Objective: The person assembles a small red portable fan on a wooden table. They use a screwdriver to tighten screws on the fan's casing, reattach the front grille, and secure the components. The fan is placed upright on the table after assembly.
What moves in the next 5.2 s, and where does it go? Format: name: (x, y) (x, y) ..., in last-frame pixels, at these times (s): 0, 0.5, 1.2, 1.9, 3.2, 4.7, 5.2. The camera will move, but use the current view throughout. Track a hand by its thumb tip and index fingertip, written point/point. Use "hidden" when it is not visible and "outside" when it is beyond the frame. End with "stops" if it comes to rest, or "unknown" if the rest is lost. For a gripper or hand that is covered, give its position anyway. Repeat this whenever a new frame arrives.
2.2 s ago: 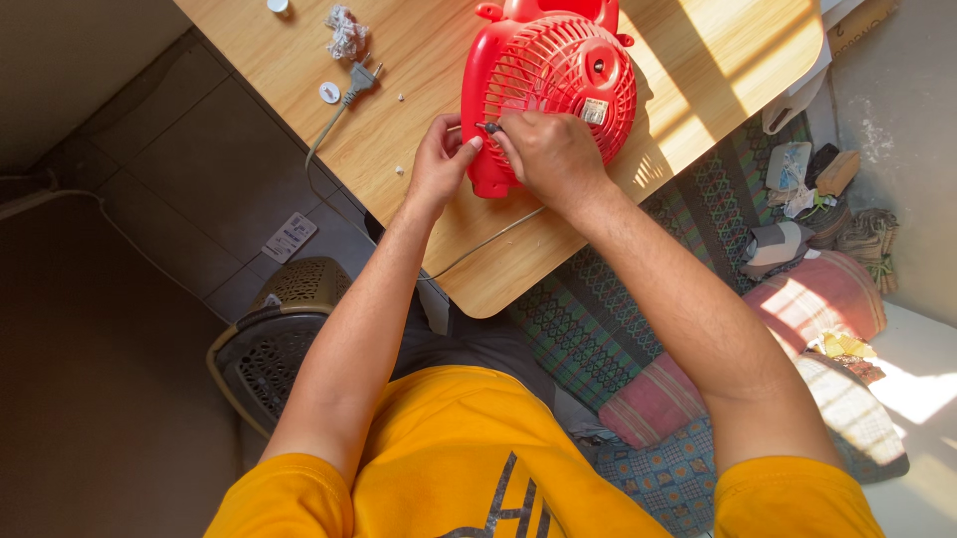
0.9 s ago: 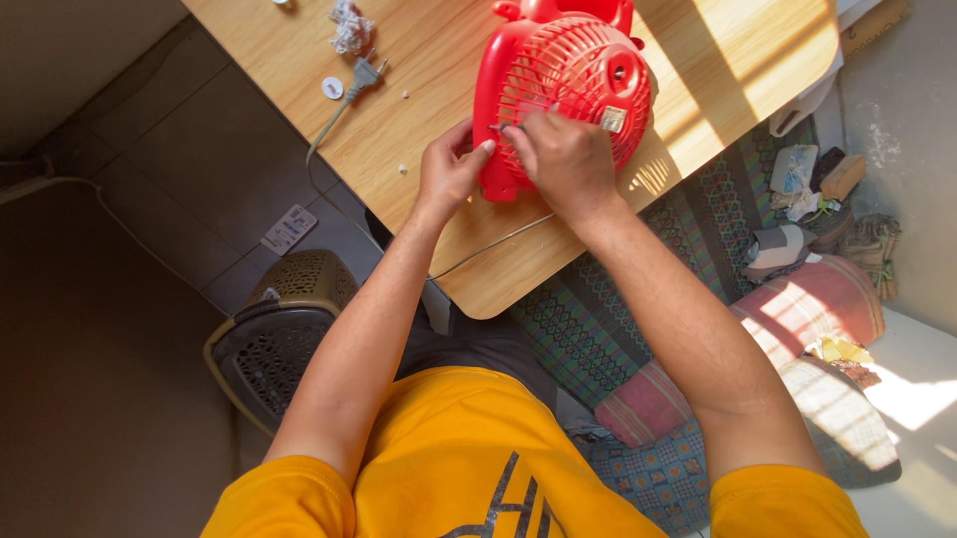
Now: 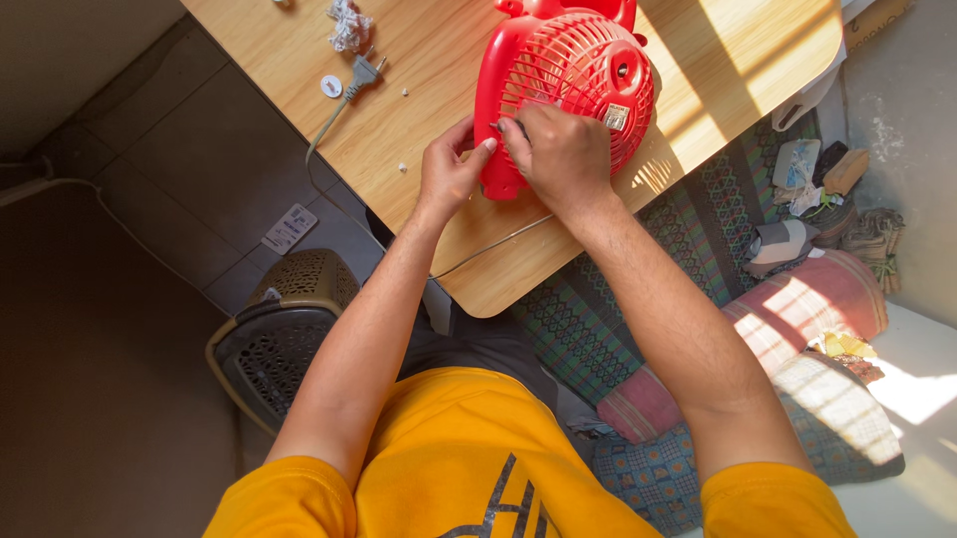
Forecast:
red portable fan: (564, 87) (567, 90) (555, 86) (556, 90) (597, 115) (435, 219) (381, 263)
small black screwdriver: (504, 129) (511, 130) (503, 134) (496, 138) (573, 185) (536, 233) hidden
left hand: (493, 142)/(486, 111) (491, 141)/(486, 109) (486, 146)/(480, 118) (483, 151)/(478, 120) (426, 153)/(426, 132) (371, 295)/(357, 243) (318, 343)/(312, 308)
right hand: (503, 124)/(525, 128) (509, 142)/(513, 124) (492, 131)/(502, 121) (490, 145)/(504, 139) (590, 193)/(593, 182) (515, 236)/(523, 206) (473, 264)/(474, 238)

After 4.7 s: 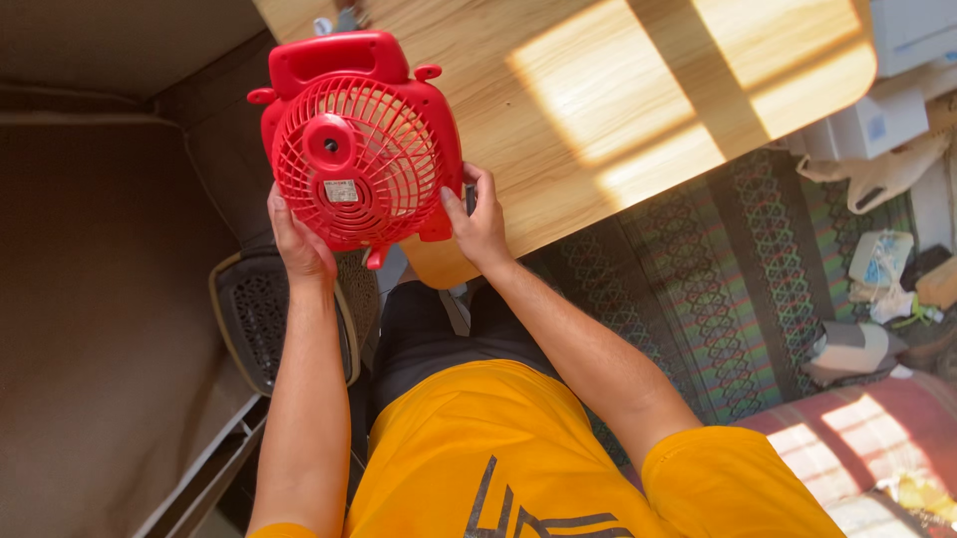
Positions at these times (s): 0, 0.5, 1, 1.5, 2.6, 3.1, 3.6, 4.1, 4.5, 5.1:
red portable fan: (359, 149) (307, 209) (391, 180) (423, 163) (452, 115) (477, 108) (423, 59) stops
small black screwdriver: (470, 196) hidden hidden hidden hidden (559, 178) (532, 141) (402, 120) (311, 46) (344, 73)
small white round cap: (321, 27) (321, 27) (321, 27) (321, 27) (321, 27) (321, 27) (321, 27) outside (250, 46) (255, 108)
small white round cap: outside outside outside outside outside outside outside outside outside (305, 16)
left hand: (277, 197)/(288, 162) (240, 256)/(251, 232) (337, 215)/(328, 195) (378, 200)/(345, 171) (364, 143)/(374, 115) (391, 122)/(391, 99) (308, 38)/(300, 11) (292, 2)/(288, 1) (248, 54)/(252, 51) (254, 93)/(272, 91)
right hand: (445, 191)/(461, 169) (406, 218)/(415, 197) (491, 191)/(489, 192) (519, 184)/(515, 181) (531, 155)/(540, 145) (553, 155)/(564, 140) (522, 124)/(531, 101) (386, 102)/(384, 87) (289, 40)/(288, 21) outside

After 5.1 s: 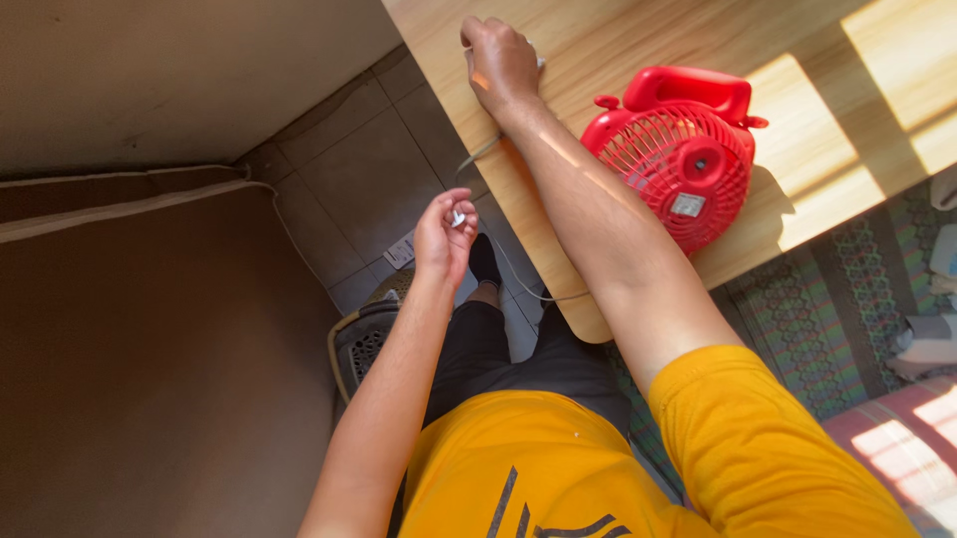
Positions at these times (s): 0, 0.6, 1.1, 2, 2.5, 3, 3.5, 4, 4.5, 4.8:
red portable fan: (673, 161) (673, 161) (673, 161) (612, 178) (631, 184) (635, 184) (637, 186) (650, 185) (648, 195) (661, 185)
small black screwdriver: (573, 190) (643, 232) (684, 260) (672, 264) (665, 255) (662, 256) (740, 249) (680, 284) (715, 151) (707, 244)
small white round cap: (458, 218) (483, 233) (505, 247) hidden hidden hidden hidden (505, 250) hidden hidden
small white round cap: (509, 122) (572, 211) hidden hidden hidden hidden hidden hidden hidden hidden
left hand: (446, 199)/(462, 194) (588, 233)/(592, 229) (514, 231)/(526, 240) (527, 230)/(519, 228) (519, 219)/(520, 229) (528, 224)/(522, 231) (537, 235)/(536, 227) (507, 228)/(526, 225) (560, 217)/(549, 211) (582, 219)/(573, 207)
right hand: (467, 48)/(468, 43) (598, 227)/(611, 224) (667, 250)/(659, 243) (656, 256)/(653, 243) (650, 246)/(647, 236) (646, 245)/(642, 240) (720, 234)/(717, 226) (657, 272)/(655, 262) (686, 144)/(691, 126) (684, 240)/(695, 211)

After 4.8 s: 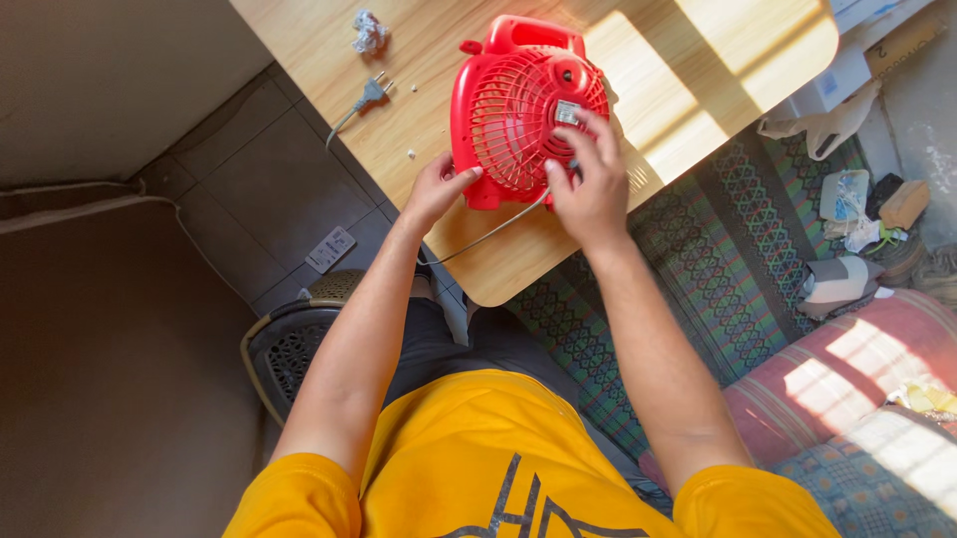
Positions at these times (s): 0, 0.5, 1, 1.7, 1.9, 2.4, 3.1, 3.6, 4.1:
red portable fan: (529, 115) (534, 102) (516, 79) (521, 97) (525, 115) (545, 131) (544, 158) (558, 155) (558, 155)
small black screwdriver: (574, 169) (544, 191) (571, 202) hidden hidden hidden hidden hidden (624, 249)
small white round cap: hidden hidden hidden hidden hidden hidden hidden (569, 214) (600, 222)
left hand: (476, 170)/(470, 161) (484, 163)/(477, 141) (513, 176)/(497, 133) (511, 202)/(505, 163) (507, 223)/(506, 190) (524, 220)/(552, 183) (556, 212)/(581, 184) (568, 201)/(588, 170) (553, 197)/(574, 173)
right hand: (553, 166)/(559, 135) (522, 186)/(530, 148) (548, 196)/(583, 152) (547, 189)/(566, 161) (564, 176)/(597, 144) (572, 196)/(587, 168) (575, 227)/(578, 208) (564, 235)/(585, 212) (601, 229)/(613, 227)

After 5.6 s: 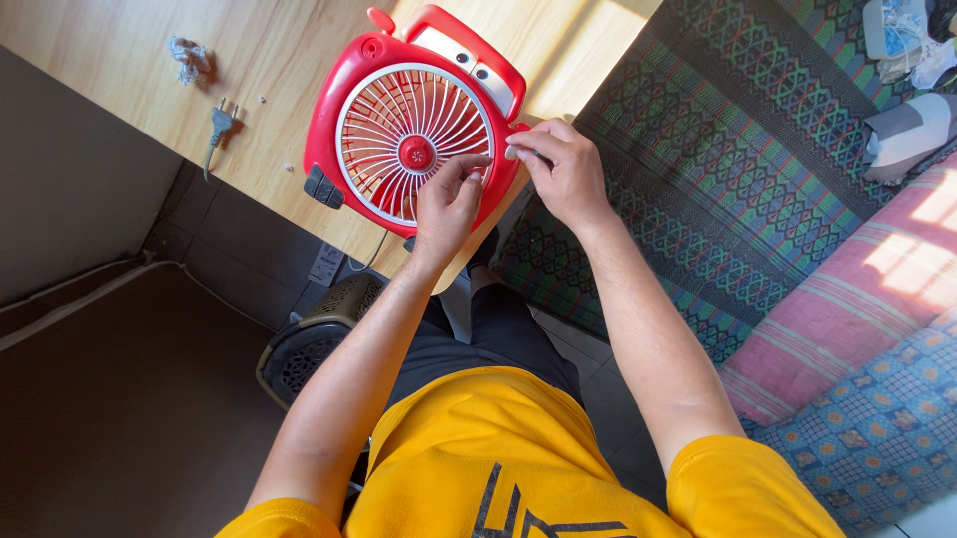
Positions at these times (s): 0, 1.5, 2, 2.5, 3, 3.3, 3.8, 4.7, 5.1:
red portable fan: (420, 138) (420, 138) (420, 138) (445, 130) (441, 120) (451, 114) (443, 108) (432, 118) (431, 116)
small black screwdriver: hidden (517, 135) (443, 104) (489, 29) (495, 56) (505, 57) (513, 54) (520, 28) (505, 28)
small white round cap: hidden (413, 143) (416, 102) (424, 42) (431, 52) (430, 43) (431, 29) (427, 32) (416, 43)
small white round cap: (511, 152) hidden hidden hidden hidden hidden hidden (475, 84) (475, 84)
left hand: (476, 174)/(488, 161) (414, 151)/(425, 111) (409, 97)/(413, 59) (415, 39)/(418, 39) (429, 47)/(431, 38) (428, 31)/(434, 28) (431, 23)/(431, 16) (424, 40)/(434, 21) (421, 56)/(421, 30)
right hand: (516, 151)/(511, 140) (486, 128)/(486, 116) (417, 117)/(409, 85) (464, 28)/(461, 20) (468, 49)/(466, 38) (480, 50)/(476, 41) (484, 45)/(482, 35) (506, 32)/(504, 7) (501, 39)/(488, 6)

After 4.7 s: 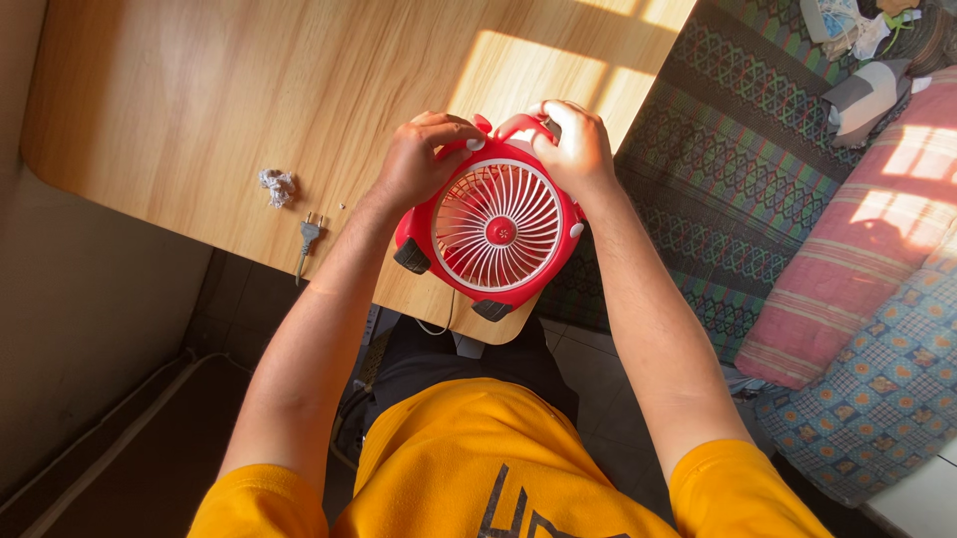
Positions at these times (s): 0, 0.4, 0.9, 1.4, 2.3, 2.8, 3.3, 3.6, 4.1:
red portable fan: (493, 217) (496, 218) (501, 220) (500, 222) (498, 226) (479, 232) stops
small black screwdriver: (550, 129) (539, 132) (562, 137) (487, 167) (481, 149) (611, 187) (583, 211) (564, 218) (545, 199)
small white round cap: (474, 143) (466, 154) (459, 163) (465, 161) (458, 162) (583, 186) (560, 208) (545, 214) (517, 206)
left hand: (471, 149)/(480, 135) (471, 163)/(470, 143) (463, 172)/(459, 146) (468, 161)/(457, 145) (467, 184)/(452, 147) (518, 199)/(521, 171) (531, 202)/(527, 198) (524, 207)/(517, 199) (423, 201)/(421, 202)
right hand: (539, 133)/(534, 113) (536, 140)/(523, 117) (542, 138)/(537, 121) (473, 167)/(465, 150) (456, 162)/(463, 151) (582, 186)/(586, 180) (561, 210)/(562, 202) (544, 219)/(544, 204) (521, 206)/(518, 198)

